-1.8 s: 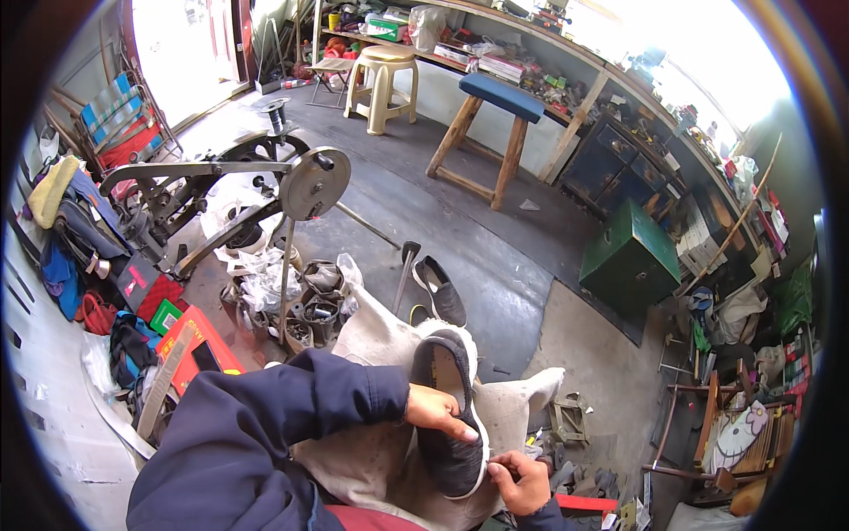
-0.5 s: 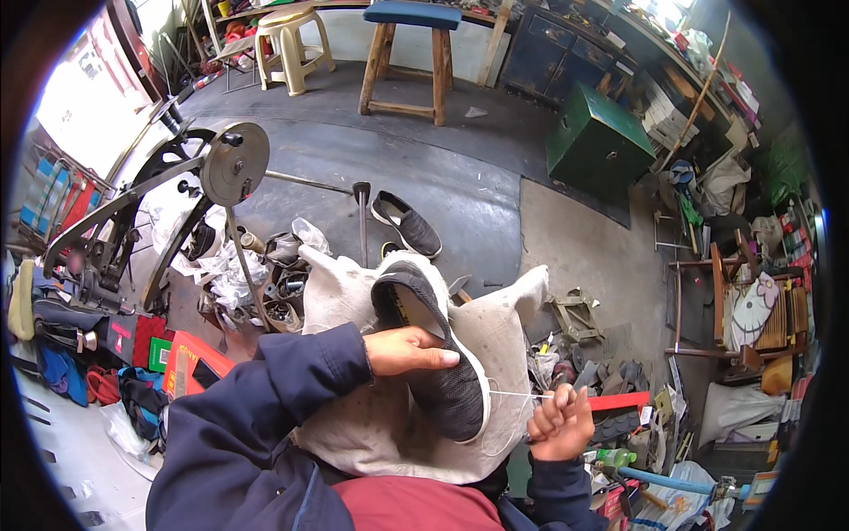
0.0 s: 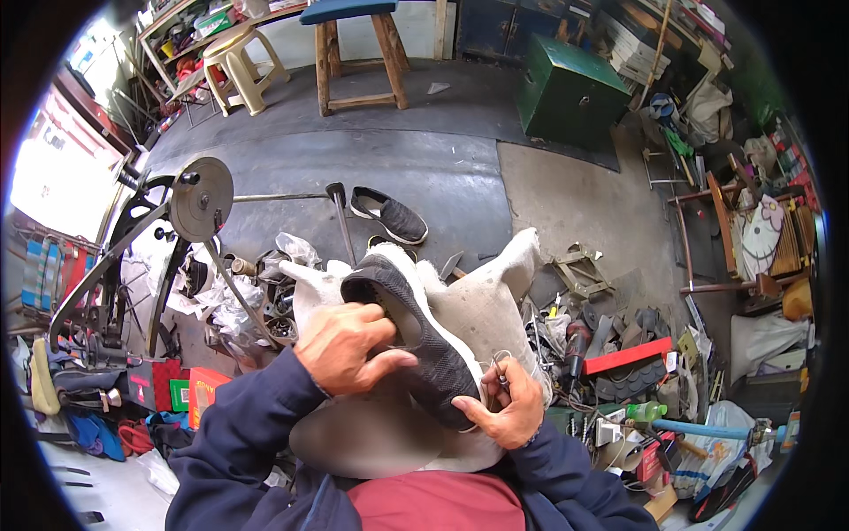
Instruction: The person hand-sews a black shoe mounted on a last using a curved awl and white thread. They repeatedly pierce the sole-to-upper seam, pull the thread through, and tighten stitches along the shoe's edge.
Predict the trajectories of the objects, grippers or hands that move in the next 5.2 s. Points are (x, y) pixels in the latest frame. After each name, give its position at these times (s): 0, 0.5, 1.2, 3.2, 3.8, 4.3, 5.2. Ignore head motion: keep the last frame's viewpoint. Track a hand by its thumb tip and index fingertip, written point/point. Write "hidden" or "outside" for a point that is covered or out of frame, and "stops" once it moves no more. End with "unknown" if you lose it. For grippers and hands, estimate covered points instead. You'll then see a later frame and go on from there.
black slip-on shoe with white sole: (415, 342) (412, 339) (417, 331) (408, 344) (403, 343) (407, 342) (370, 362)
curved metal sewing awl: (501, 377) (501, 377) (496, 393) (488, 397) (475, 404) (482, 405) (477, 429)
white thread: (499, 357) (482, 369) (482, 374) (364, 333) (334, 329) (362, 342) (470, 368)
left hand: (409, 362)/(373, 347) (335, 299)/(320, 311) (463, 390)/(475, 383) (294, 244)/(307, 267) (250, 244)/(257, 262) (341, 319)/(336, 302) (387, 411)/(409, 400)
right hand: (456, 403)/(491, 382) (472, 394)/(497, 366) (500, 406)/(496, 380) (451, 418)/(493, 401) (448, 412)/(488, 410) (451, 417)/(488, 408) (454, 439)/(474, 422)

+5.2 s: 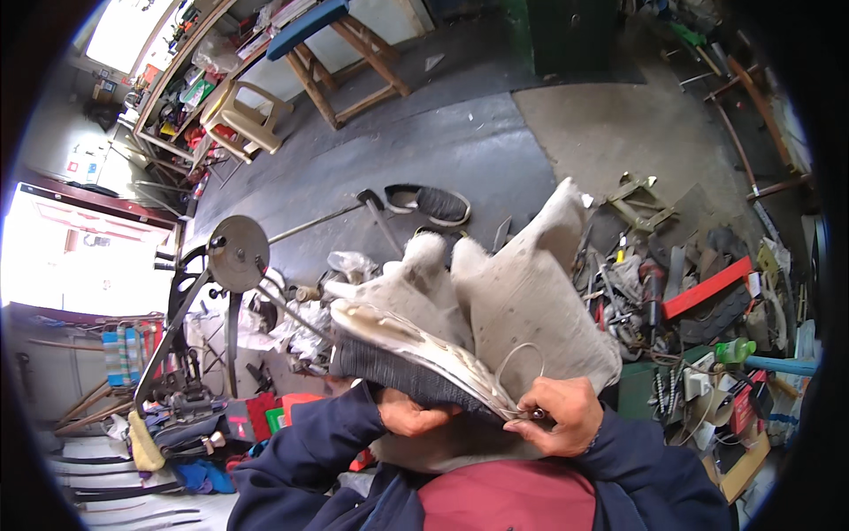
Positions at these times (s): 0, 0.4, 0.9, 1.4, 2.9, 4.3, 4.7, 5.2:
black slip-on shoe with white sole: (418, 364) (413, 372) (444, 330) (445, 331) (443, 334) (462, 323) (468, 325) (481, 335)
curved metal sewing awl: (533, 416) (532, 414) (639, 319) (542, 393) (540, 359) (547, 351) (554, 352) (563, 366)
white thread: (521, 349) (511, 345) (565, 350) (542, 358) (542, 358) hidden hidden hidden
left hand: (446, 407)/(467, 392) (444, 416)/(462, 397) (468, 372)/(486, 353) (472, 390)/(490, 360) (499, 385)/(509, 360) (524, 366)/(512, 371) (515, 355)/(510, 358) (473, 364)/(481, 355)
right hand: (511, 429)/(530, 409) (509, 430)/(527, 411) (633, 318)/(629, 306) (553, 412)/(533, 379) (550, 378)/(530, 373) (538, 362)/(540, 362) (556, 367)/(551, 359) (565, 383)/(559, 374)

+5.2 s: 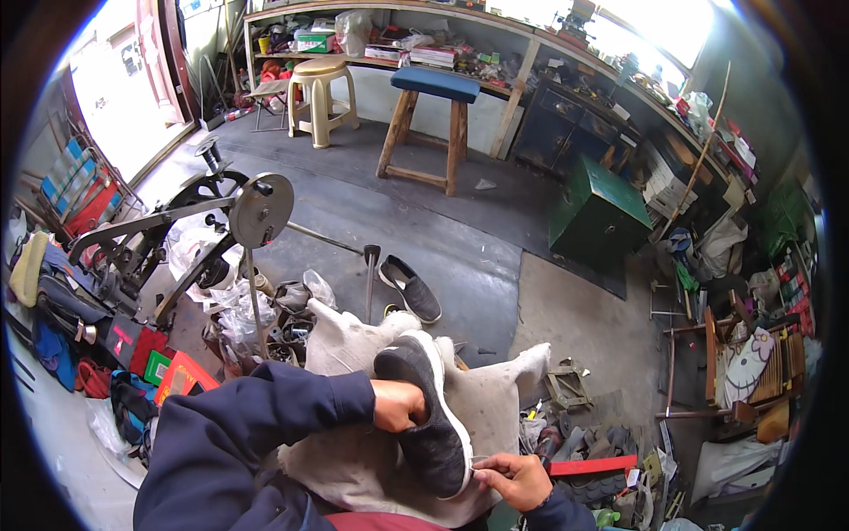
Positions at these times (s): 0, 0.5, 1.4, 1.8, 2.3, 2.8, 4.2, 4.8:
curved metal sewing awl: (480, 463) (486, 465) (484, 464) (481, 469) (484, 469) (519, 478) (476, 470) (475, 479)
white thread: hidden hidden hidden hidden hidden (491, 468) (388, 390) (387, 407)
left hand: (412, 432)/(418, 429) (420, 393)/(409, 404) (461, 446)/(445, 455) (452, 449)/(438, 454) (453, 438)/(437, 448) (450, 434)/(438, 441) (357, 352)/(343, 363) (455, 477)/(474, 469)
right hand: (478, 476)/(473, 469) (482, 478)/(479, 470) (479, 477)/(480, 472) (471, 476)/(471, 470) (464, 482)/(481, 469) (494, 481)/(509, 473) (447, 477)/(475, 470) (483, 489)/(469, 483)

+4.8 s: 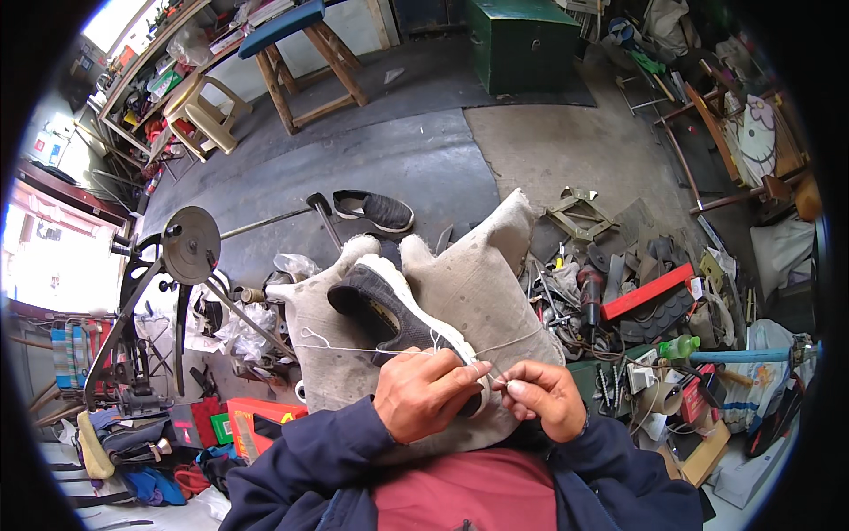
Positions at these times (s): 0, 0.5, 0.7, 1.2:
curved metal sewing awl: (497, 380) (491, 369) (493, 359) (490, 350)
left hand: (471, 388)/(484, 372) (459, 371)/(459, 361) (471, 389)/(471, 369) (470, 385)/(471, 374)
right hand: (511, 388)/(495, 387) (502, 381)/(492, 360) (504, 370)/(496, 353) (502, 364)/(494, 346)

